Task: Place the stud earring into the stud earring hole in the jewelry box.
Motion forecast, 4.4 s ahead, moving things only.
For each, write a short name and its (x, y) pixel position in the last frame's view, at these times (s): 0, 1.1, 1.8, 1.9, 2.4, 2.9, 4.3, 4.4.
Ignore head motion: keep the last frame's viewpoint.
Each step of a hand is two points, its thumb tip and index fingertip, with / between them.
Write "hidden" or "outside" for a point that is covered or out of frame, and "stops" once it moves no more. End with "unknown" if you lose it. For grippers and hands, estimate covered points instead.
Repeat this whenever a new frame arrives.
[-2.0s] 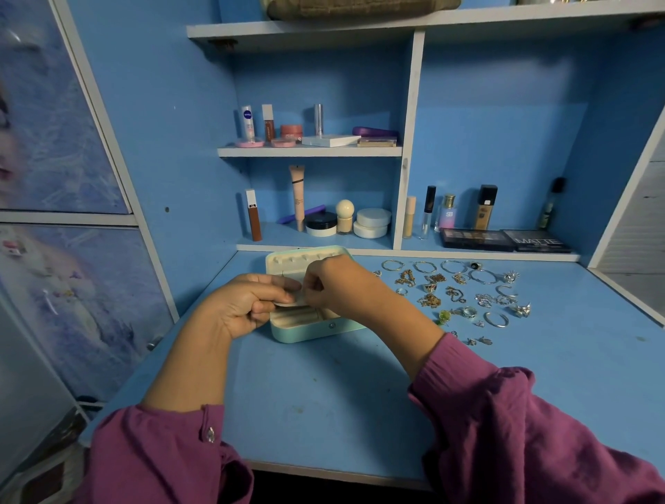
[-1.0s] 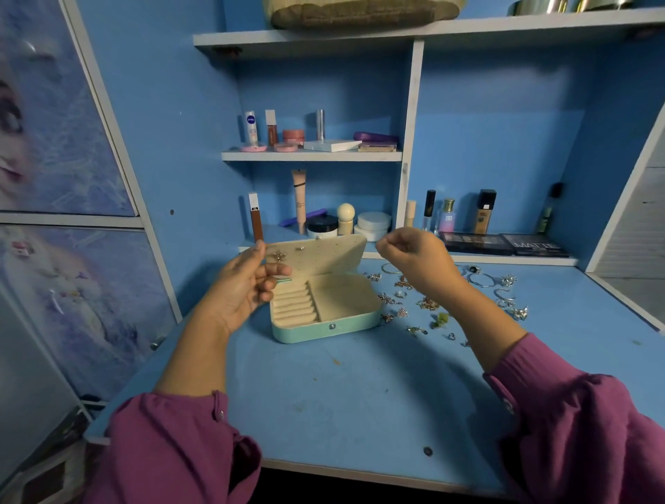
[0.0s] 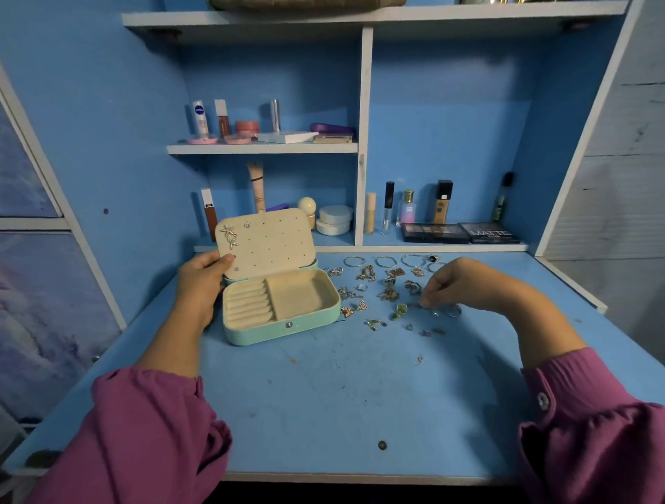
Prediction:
mint green jewelry box with cream earring panel: (275, 283) (276, 282) (269, 288) (269, 287) (266, 286) (268, 292) (280, 296) (281, 297)
small heart-shaped stud earring: hidden (346, 262) (253, 239) (252, 239) hidden hidden hidden hidden
left hand: (231, 257)/(232, 250) (232, 260)/(231, 250) (233, 259)/(237, 253) (232, 259)/(237, 253) (232, 259)/(236, 251) (210, 237)/(232, 256) (242, 291)/(255, 284) (242, 290)/(255, 284)
right hand: (423, 305)/(422, 304) (355, 263)/(350, 263) (255, 240)/(251, 241) (254, 238)/(250, 237) (252, 234)/(263, 209) (258, 251)/(272, 240) (380, 299)/(382, 299) (381, 308)/(380, 307)

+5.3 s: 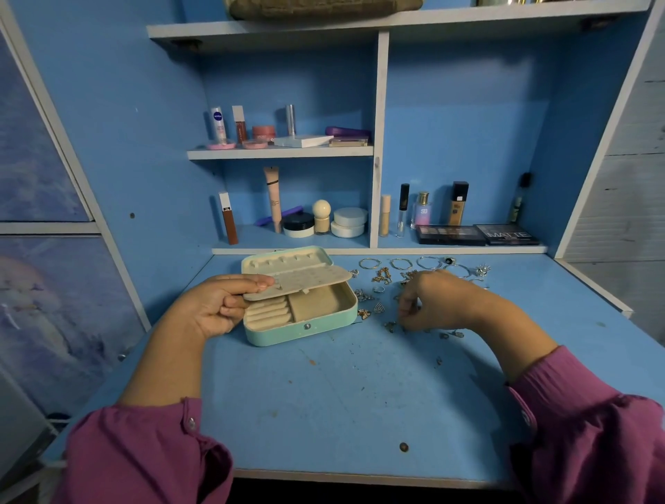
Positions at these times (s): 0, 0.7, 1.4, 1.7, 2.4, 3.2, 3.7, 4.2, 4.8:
right hand: (405, 320)/(405, 322) (334, 271)/(334, 271) (279, 274)/(279, 278) (277, 275)/(277, 279) (276, 278)/(278, 283) (279, 270)/(283, 277) (279, 276)/(278, 281) (280, 276)/(279, 280) (302, 257)/(296, 261)

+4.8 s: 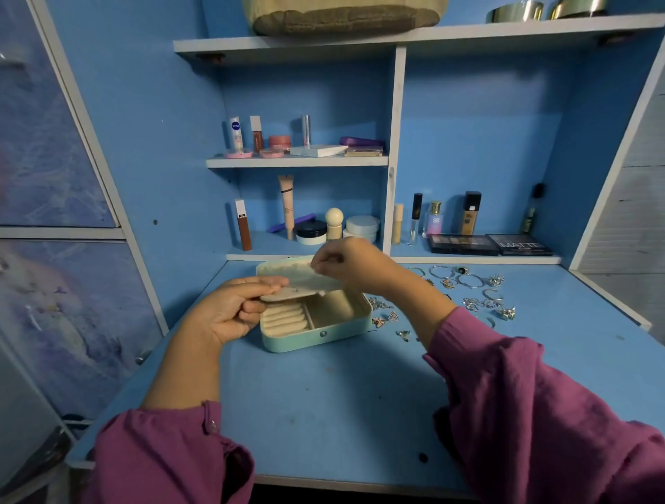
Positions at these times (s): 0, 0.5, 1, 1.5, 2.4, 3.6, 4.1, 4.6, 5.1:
mint green jewelry box with cream earring panel: (312, 304) (312, 296) (309, 291) (309, 294) (308, 293) (308, 293) (303, 295) stops
round silver stud earring: hidden hidden hidden hidden (442, 339) (364, 284) (296, 273) (283, 267) hidden
left hand: (277, 290)/(288, 285) (252, 246)/(270, 255) (262, 255)/(259, 253) (266, 257)/(267, 255) (269, 269)/(270, 264) (268, 273)/(271, 264) (273, 289)/(269, 267) (272, 286)/(269, 265) (268, 266)/(269, 265)
right hand: (319, 265)/(312, 268) (359, 296)/(364, 306) (366, 301)/(360, 301) (373, 304)/(366, 300) (409, 306)/(406, 304) (370, 286)/(367, 287) (299, 278)/(296, 277) (288, 268)/(281, 269) (286, 261)/(306, 238)

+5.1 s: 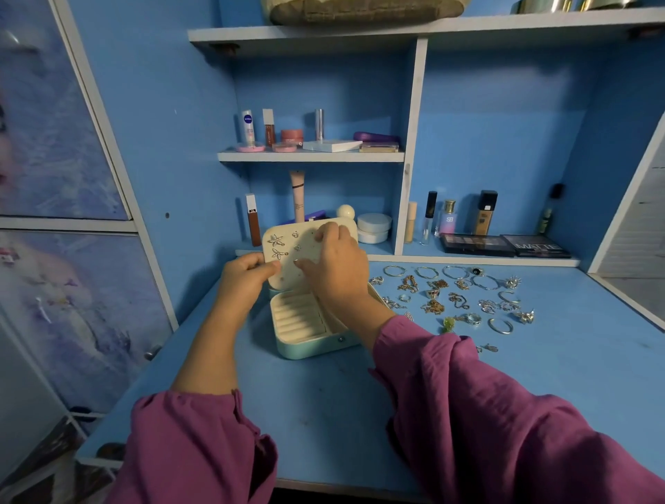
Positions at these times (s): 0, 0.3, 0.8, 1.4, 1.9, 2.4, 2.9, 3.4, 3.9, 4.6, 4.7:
mint green jewelry box with cream earring panel: (313, 294) (314, 295) (316, 302) (327, 307) stops
left hand: (280, 263)/(281, 262) (253, 235)/(277, 257) (265, 257)/(281, 264) (287, 285)/(296, 282) (284, 291)/(294, 283) (284, 290)/(295, 282) (282, 295)/(295, 286) stops
right hand: (298, 258)/(319, 235) (302, 268)/(315, 228) (320, 273)/(326, 253) (410, 294)/(401, 288) (420, 333)/(412, 331) (416, 332)/(415, 330) (418, 328)/(422, 331) (421, 319)/(428, 325) (422, 318)/(416, 326) (417, 319)/(415, 321) (419, 315)/(415, 318)

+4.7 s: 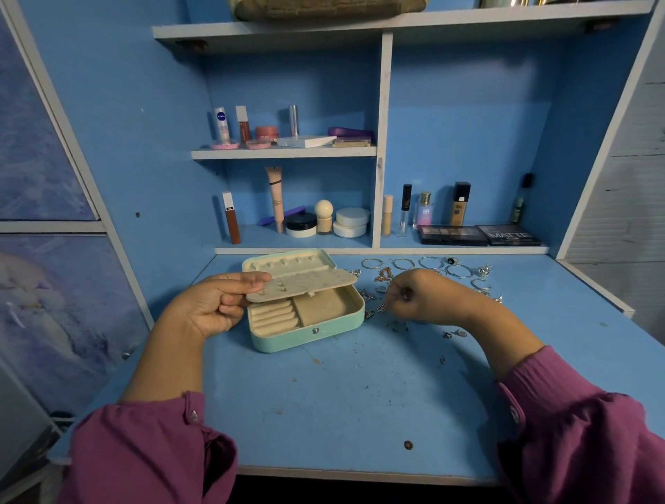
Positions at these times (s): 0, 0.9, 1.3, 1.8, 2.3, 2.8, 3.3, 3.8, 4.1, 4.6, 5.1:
mint green jewelry box with cream earring panel: (303, 301) (302, 301) (302, 302) (302, 303) (303, 303) (303, 304) (303, 303) (302, 305) (302, 303) (303, 294) (299, 286)
left hand: (260, 291)/(270, 282) (257, 289)/(268, 279) (257, 291)/(267, 279) (256, 292)/(267, 280) (257, 292)/(266, 281) (257, 294)/(267, 281) (257, 294)/(267, 281) (258, 296)/(267, 282) (258, 292)/(269, 281) (245, 250)/(265, 261) (244, 251)/(250, 255)
right hand: (392, 305)/(388, 308) (289, 267)/(292, 265) (279, 274)/(281, 274) (281, 276)/(281, 277) (281, 276)/(281, 280) (281, 277)/(280, 279) (281, 278)/(282, 280) (283, 278)/(280, 278) (286, 276)/(284, 277) (356, 251)/(357, 258) (351, 289)/(350, 292)

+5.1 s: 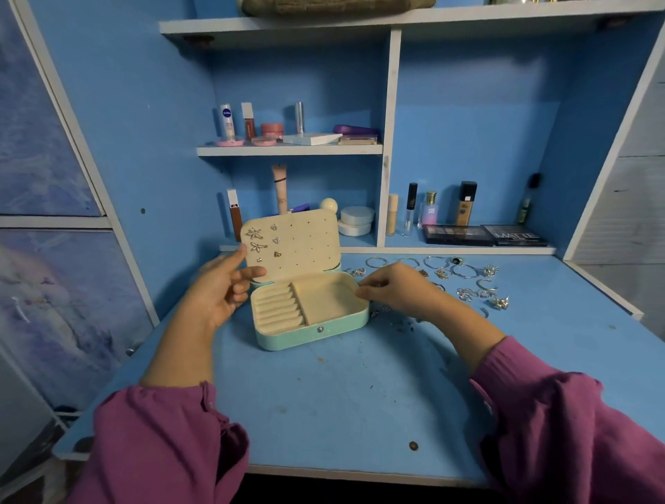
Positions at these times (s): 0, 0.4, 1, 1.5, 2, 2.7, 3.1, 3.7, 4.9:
round silver stud earring: hidden hidden (452, 334) hidden hidden (387, 279) (295, 269) (281, 270) (281, 268)
left hand: (249, 248)/(254, 253) (260, 259)/(261, 258) (261, 260)/(262, 257) (260, 264)/(262, 260) (261, 265)/(262, 260) (261, 265)/(261, 258) (262, 271)/(264, 262) (262, 271)/(261, 260) (265, 276)/(259, 264)
right hand: (356, 288)/(355, 291) (357, 291)/(355, 292) (409, 292)/(408, 293) (451, 335)/(446, 327) (451, 338)/(450, 332) (388, 276)/(387, 282) (304, 267)/(297, 271) (288, 261)/(283, 266) (282, 260)/(295, 260)

